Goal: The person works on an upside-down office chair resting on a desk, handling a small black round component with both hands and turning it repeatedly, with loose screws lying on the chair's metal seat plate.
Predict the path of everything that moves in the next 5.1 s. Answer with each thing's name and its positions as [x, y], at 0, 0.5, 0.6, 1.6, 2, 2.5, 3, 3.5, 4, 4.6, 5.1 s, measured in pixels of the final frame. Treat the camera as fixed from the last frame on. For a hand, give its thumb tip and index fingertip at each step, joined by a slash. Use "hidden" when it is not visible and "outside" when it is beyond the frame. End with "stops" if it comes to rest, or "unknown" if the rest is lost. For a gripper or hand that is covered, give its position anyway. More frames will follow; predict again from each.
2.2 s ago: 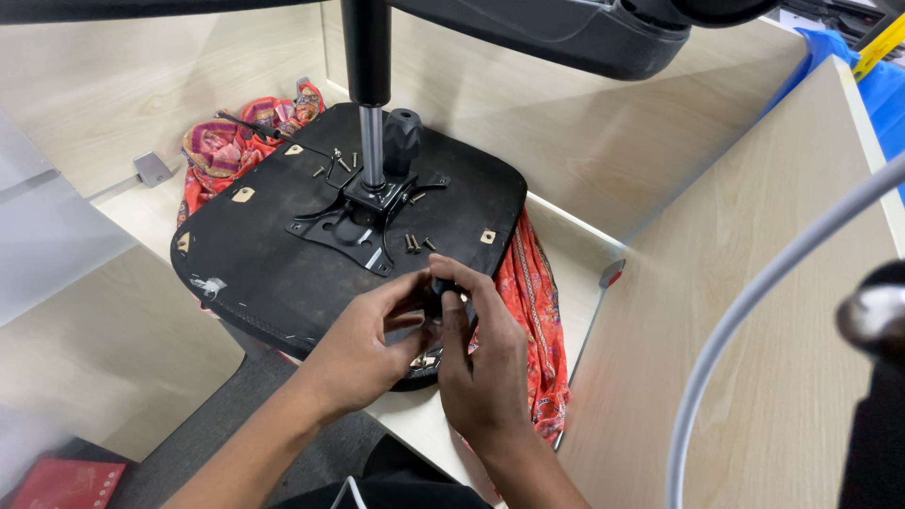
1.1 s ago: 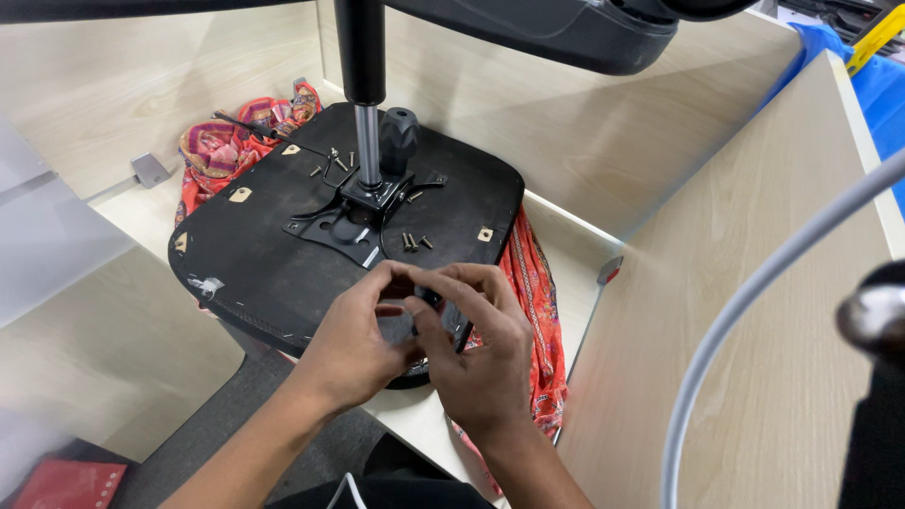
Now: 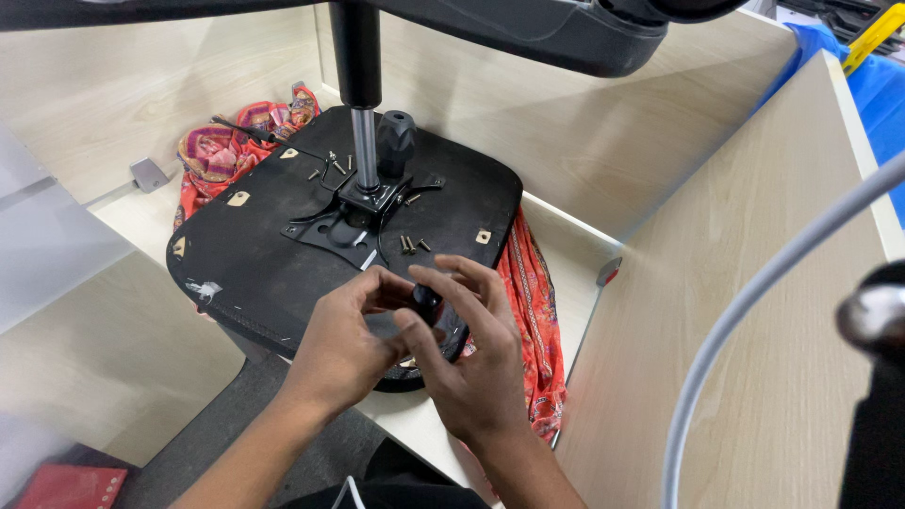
left hand: [427, 335]/[413, 305] [427, 334]/[415, 296] [433, 333]/[438, 278] [434, 321]/[438, 265] [434, 324]/[444, 278] [428, 330]/[415, 290] [430, 330]/[425, 284] [423, 327]/[419, 278] [424, 321]/[427, 281] [419, 314]/[430, 265] [425, 322]/[414, 283]
right hand: [403, 315]/[415, 274] [405, 311]/[413, 272] [424, 307]/[424, 265] [437, 300]/[434, 260] [430, 301]/[434, 261] [411, 314]/[412, 270] [401, 306]/[409, 265] [408, 302]/[406, 260] [407, 307]/[402, 260] [434, 287]/[421, 252] [418, 292]/[410, 257]

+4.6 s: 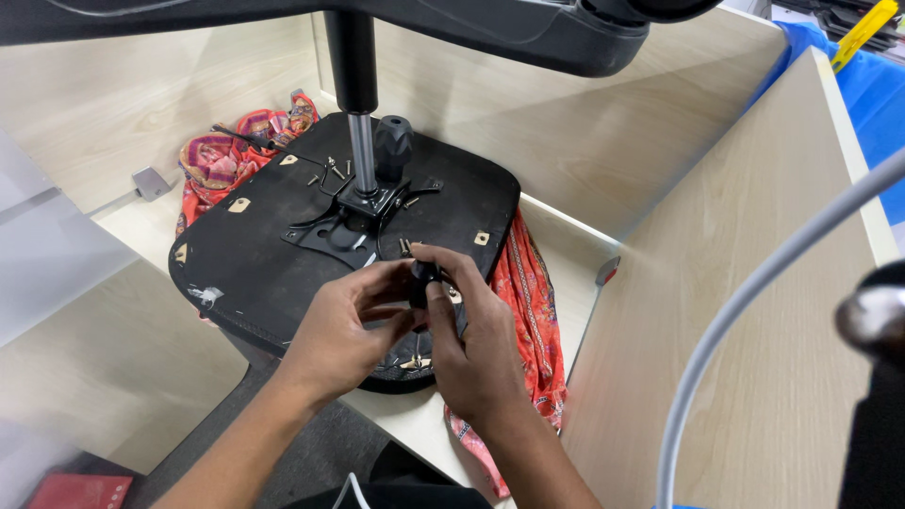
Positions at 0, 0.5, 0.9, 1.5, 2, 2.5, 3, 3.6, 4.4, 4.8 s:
black-handled screwdriver: [420, 290] [415, 286] [414, 285] [410, 283] [411, 284] [410, 281] [417, 278] [414, 278] [413, 277] [401, 280]
left hand: [417, 314]/[427, 266] [423, 323]/[412, 285] [413, 312]/[415, 277] [417, 314]/[421, 265] [413, 311]/[425, 272] [406, 312]/[397, 281] [423, 319]/[421, 273] [414, 309]/[403, 272] stops
right hand: [431, 287]/[418, 253] [415, 292]/[407, 257] [418, 288]/[406, 251] [409, 291]/[401, 247] [417, 282]/[408, 248] [397, 293]/[402, 245] [405, 287]/[409, 244] [410, 287]/[406, 249] [406, 289]/[408, 245] [401, 288]/[392, 243]

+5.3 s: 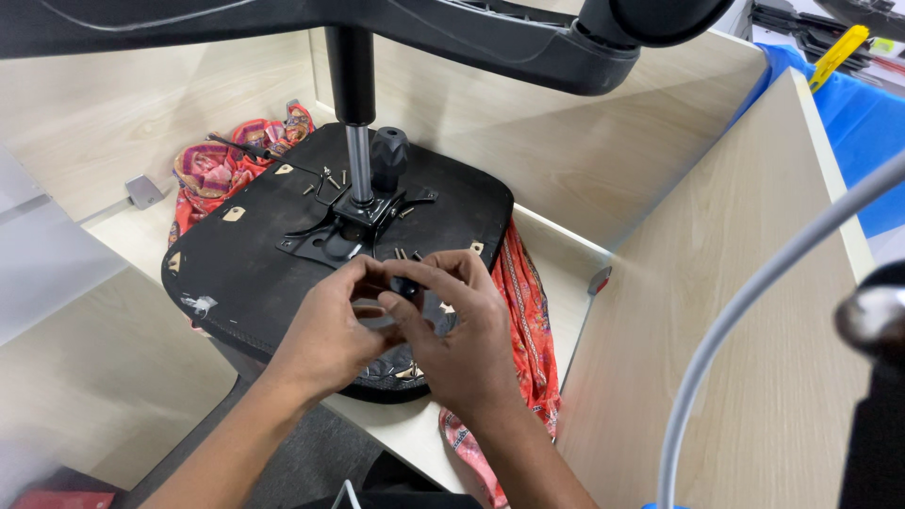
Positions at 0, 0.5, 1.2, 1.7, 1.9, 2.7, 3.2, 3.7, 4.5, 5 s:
black-handled screwdriver: [407, 294] [404, 285] [407, 288] [405, 286] [400, 287] [410, 283] [396, 283] [394, 284] [352, 247] [380, 206]
small metal screw: [412, 366] [412, 366] [412, 366] [412, 366] [412, 366] [412, 366] [412, 366] [411, 360] [426, 315] [445, 256]
left hand: [409, 325]/[396, 282] [412, 315]/[426, 274] [410, 321]/[399, 286] [409, 325]/[411, 274] [401, 320]/[390, 287] [413, 306]/[415, 271] [399, 301]/[393, 268] [396, 303]/[389, 270] [360, 259]/[343, 226] [382, 221]/[374, 192]
right hand: [390, 303]/[391, 263] [399, 286]/[396, 245] [392, 300]/[397, 255] [400, 297]/[399, 247] [402, 291]/[394, 251] [412, 279]/[406, 246] [443, 352]/[436, 328] [408, 363]/[413, 352] [426, 309]/[436, 307] [446, 263]/[448, 256]

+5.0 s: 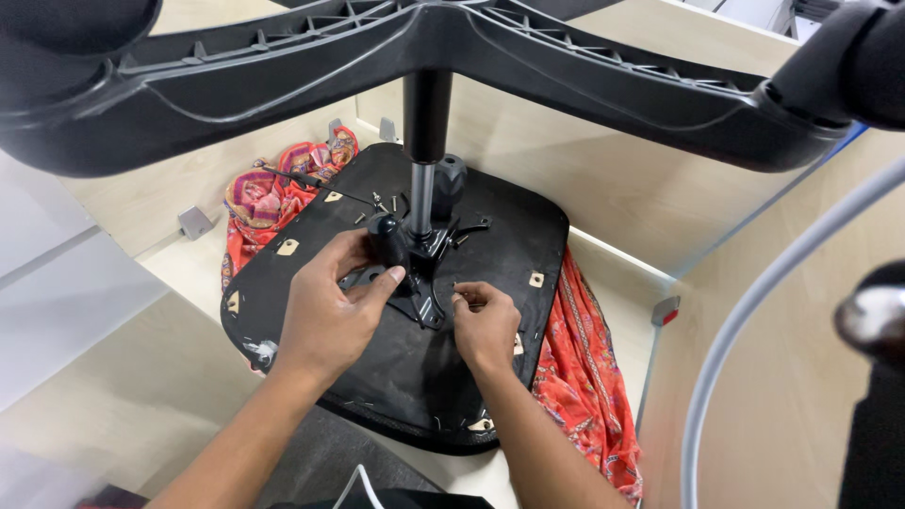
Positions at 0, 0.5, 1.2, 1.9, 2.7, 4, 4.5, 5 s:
black-handled screwdriver: [394, 254] [398, 262] [478, 245] [478, 257] [478, 257] [469, 263] [467, 263] [461, 272]
left hand: [398, 272]/[388, 240] [401, 278]/[392, 242] [441, 281]/[469, 229] [433, 291]/[471, 242] [435, 290]/[473, 243] [464, 277]/[475, 247] [452, 286]/[455, 252] [462, 287]/[462, 259]
right hand: [458, 294]/[459, 286] [463, 247]/[459, 241] [464, 240]/[482, 200] [467, 255]/[480, 222] [469, 255]/[483, 224] [482, 253]/[470, 229] [453, 251]/[460, 224] [452, 269]/[462, 243]

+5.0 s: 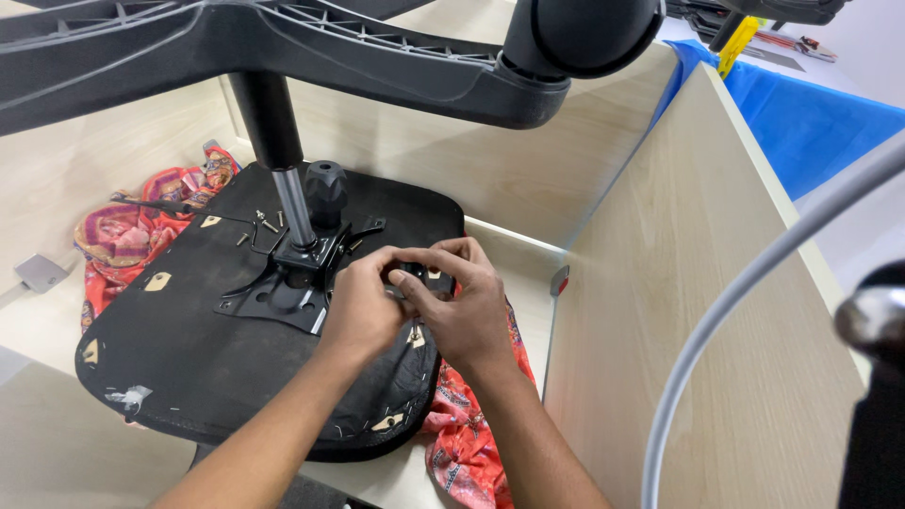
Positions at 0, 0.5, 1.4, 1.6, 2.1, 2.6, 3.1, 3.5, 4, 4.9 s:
left hand: [415, 296]/[412, 267] [427, 299]/[415, 270] [424, 295]/[421, 260] [435, 289]/[428, 251] [437, 285]/[430, 251] [434, 281]/[432, 241] [428, 279]/[428, 245] [430, 284]/[427, 245] [427, 283]/[430, 248] [436, 282]/[431, 242]
right hand: [401, 279]/[407, 252] [412, 275]/[414, 249] [414, 276]/[418, 242] [411, 280]/[413, 245] [420, 269]/[423, 242] [420, 262]/[426, 228] [415, 259]/[419, 233] [409, 267]/[416, 230] [409, 267]/[420, 237] [424, 262]/[425, 229]

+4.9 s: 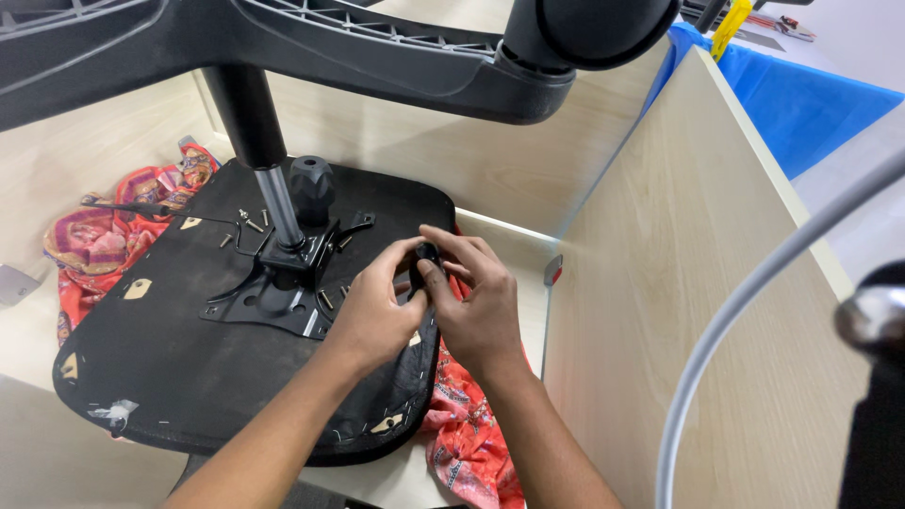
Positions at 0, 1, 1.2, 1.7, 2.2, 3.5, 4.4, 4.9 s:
black-handled screwdriver: [421, 269] [416, 268] [415, 274] [418, 277] [420, 275] [419, 263] [403, 262] [412, 269]
left hand: [436, 280]/[429, 239] [424, 283]/[422, 247] [415, 292]/[400, 269] [422, 299]/[406, 273] [420, 295]/[401, 275] [434, 280]/[409, 260] [413, 281]/[409, 243] [415, 288]/[412, 263]
right hand: [423, 261]/[424, 226] [412, 262]/[415, 234] [395, 280]/[407, 245] [403, 285]/[405, 256] [411, 280]/[410, 252] [403, 274]/[413, 233] [400, 273]/[401, 230] [401, 262]/[405, 235]

